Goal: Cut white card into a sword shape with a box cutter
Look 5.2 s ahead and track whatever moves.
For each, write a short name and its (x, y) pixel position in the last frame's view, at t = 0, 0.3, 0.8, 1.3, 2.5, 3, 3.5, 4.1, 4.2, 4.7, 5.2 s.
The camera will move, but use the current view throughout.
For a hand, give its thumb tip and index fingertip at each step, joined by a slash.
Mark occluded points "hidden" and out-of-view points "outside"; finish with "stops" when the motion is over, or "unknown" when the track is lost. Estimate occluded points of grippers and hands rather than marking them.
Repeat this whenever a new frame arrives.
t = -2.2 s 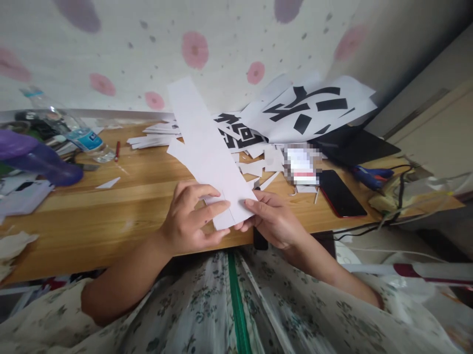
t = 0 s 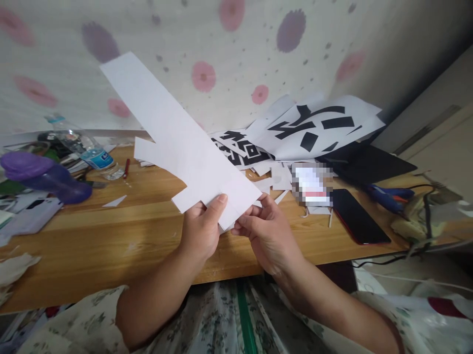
white sword-shaped card: (188, 152) (175, 137) (199, 166) (190, 164) (152, 83) (156, 85) (161, 89) (147, 83) (163, 89) (216, 85) (251, 189)
black box cutter: hidden hidden hidden (270, 244) (203, 129) (208, 128) (217, 127) (258, 98) (255, 94) (261, 149) (300, 204)
left hand: (229, 192)/(224, 185) (228, 197)/(224, 188) (229, 191)/(223, 191) (218, 183)/(212, 186) (173, 94)/(176, 144) (177, 101)/(178, 150) (184, 103)/(179, 151) (193, 111)/(186, 155) (200, 120)/(194, 152) (218, 150)/(219, 154) (223, 204)/(216, 209)
right hand: (237, 217)/(251, 198) (238, 218)/(254, 201) (235, 220)/(250, 205) (254, 233)/(258, 211) (219, 146)/(199, 130) (225, 144)/(205, 131) (231, 140)/(213, 128) (248, 107)/(249, 96) (250, 89)/(244, 93) (235, 152)/(246, 154) (295, 192)/(289, 183)

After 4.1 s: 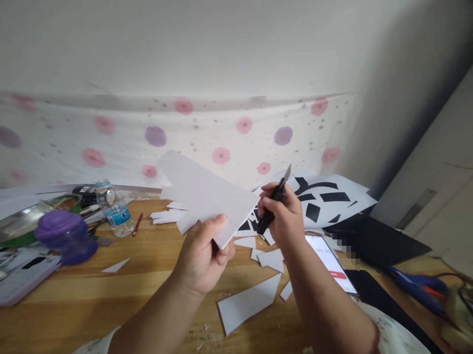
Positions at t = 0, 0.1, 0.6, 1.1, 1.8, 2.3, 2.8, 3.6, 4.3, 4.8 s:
white sword-shaped card: (203, 194) (208, 191) (243, 188) (265, 267) (255, 271) (253, 271) stops
black box cutter: (274, 202) (274, 204) (279, 243) (322, 296) (289, 296) (283, 290) (278, 306) (270, 333) (270, 334) (268, 345)
left hand: (233, 217)/(220, 244) (236, 221)/(226, 241) (244, 240)/(242, 237) (235, 284)/(227, 290) (224, 310)/(224, 310) (215, 329)/(232, 316) (218, 328)/(229, 312) (224, 328)/(229, 314) (223, 326)/(229, 312) (223, 323)/(229, 312)
right hand: (263, 199)/(264, 191) (267, 194)/(262, 191) (257, 239)/(264, 238) (313, 280)/(304, 265) (291, 282)/(284, 260) (291, 277)/(255, 259) unknown

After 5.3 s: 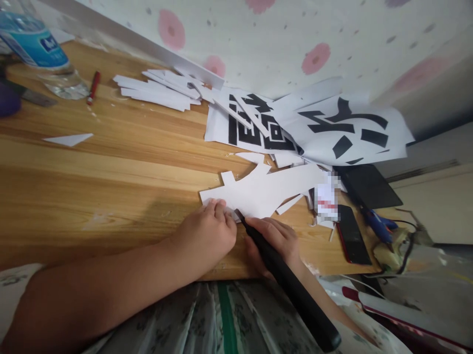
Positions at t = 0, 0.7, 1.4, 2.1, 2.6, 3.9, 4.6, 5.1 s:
black box cutter: (283, 275) (289, 257) (277, 247) (283, 267) (286, 285) (296, 281) (283, 248) (278, 258)
right hand: (249, 237)/(244, 223) (249, 221)/(245, 209) (242, 216)/(239, 207) (247, 232)/(243, 219) (253, 243)/(249, 229) (257, 237)/(254, 224) (246, 219)/(244, 207) (243, 225)/(239, 214)

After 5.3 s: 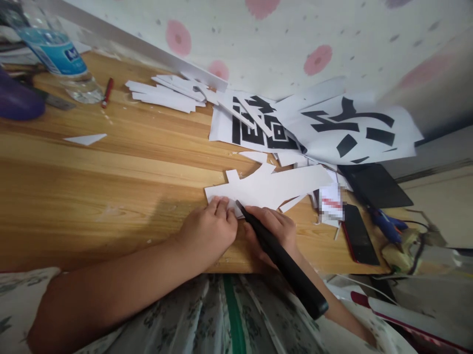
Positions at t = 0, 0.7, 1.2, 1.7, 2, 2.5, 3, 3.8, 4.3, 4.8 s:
white sword-shaped card: (268, 185) (268, 188) (269, 190) (271, 187) (272, 188) (271, 181) (266, 164) (262, 150) (284, 150) (283, 153)
black box cutter: (281, 257) (284, 280) (291, 289) (330, 244) (304, 275) (269, 245) (259, 236) stops
left hand: (224, 215)/(230, 208) (224, 216)/(228, 210) (223, 217)/(228, 209) (224, 219)/(227, 205) (222, 219)/(224, 195) (212, 205)/(221, 177) (203, 182)/(217, 161) (196, 144)/(199, 138) (218, 144)/(221, 128) (220, 153)/(223, 135)
right hand: (248, 225)/(244, 213) (254, 239)/(250, 224) (257, 245)/(253, 231) (280, 213)/(284, 198) (284, 231)/(274, 218) (288, 220)/(275, 211) (260, 178)/(262, 140) (255, 172)/(274, 129) (262, 176)/(294, 127) (263, 181)/(294, 128)

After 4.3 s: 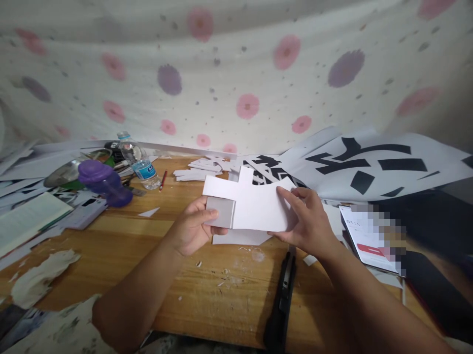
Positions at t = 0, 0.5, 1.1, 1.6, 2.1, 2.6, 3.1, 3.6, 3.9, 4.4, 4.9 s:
white sword-shaped card: (273, 206) (272, 210) (268, 219) (278, 217) (233, 215) (172, 172) (224, 214) (213, 212) (214, 218) (224, 232) (224, 234)
black box cutter: (282, 297) (282, 297) (282, 297) (282, 297) (282, 297) (281, 300) (295, 272) (285, 231) (276, 232) (263, 238) (264, 239)
small rectangular white card offcut: (220, 212) (222, 215) (219, 230) (203, 213) hidden hidden hidden hidden hidden hidden hidden
left hand: (221, 212)/(224, 200) (222, 218)/(226, 204) (216, 225)/(225, 234) (208, 209)/(210, 195) unknown
right hand: (268, 228)/(278, 188) (267, 233)/(276, 190) (270, 236)/(272, 195) (272, 238)/(275, 194) (236, 255)/(247, 193) (277, 281)/(272, 265) (294, 286)/(283, 272) (285, 266)/(278, 216) (277, 241)/(267, 237) (267, 234)/(264, 239) (265, 233)/(261, 236)

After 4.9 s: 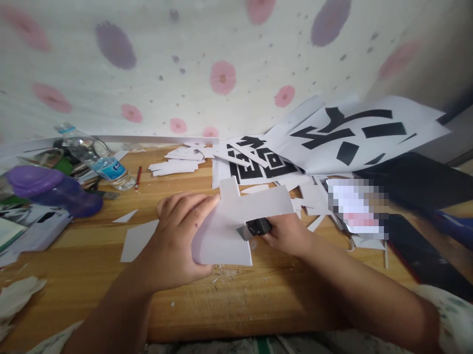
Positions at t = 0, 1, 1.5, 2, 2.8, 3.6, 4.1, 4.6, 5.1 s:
white sword-shaped card: (209, 234) (209, 226) (204, 226) (202, 221) (62, 216) (250, 192) (259, 196) (260, 207) (264, 210)
black box cutter: (256, 227) (260, 217) (261, 221) (258, 232) (272, 197) (347, 176) (352, 175) (354, 173) (357, 171)
left hand: (205, 246)/(221, 198) (204, 242)/(216, 194) (204, 240)/(213, 192) (202, 235)/(208, 188) unknown
right hand: (255, 222)/(252, 226) (253, 221)/(246, 217) (252, 237)/(246, 225) (246, 249)/(243, 236) (257, 202)/(257, 187) (320, 167)/(325, 158) (327, 166)/(333, 157) unknown

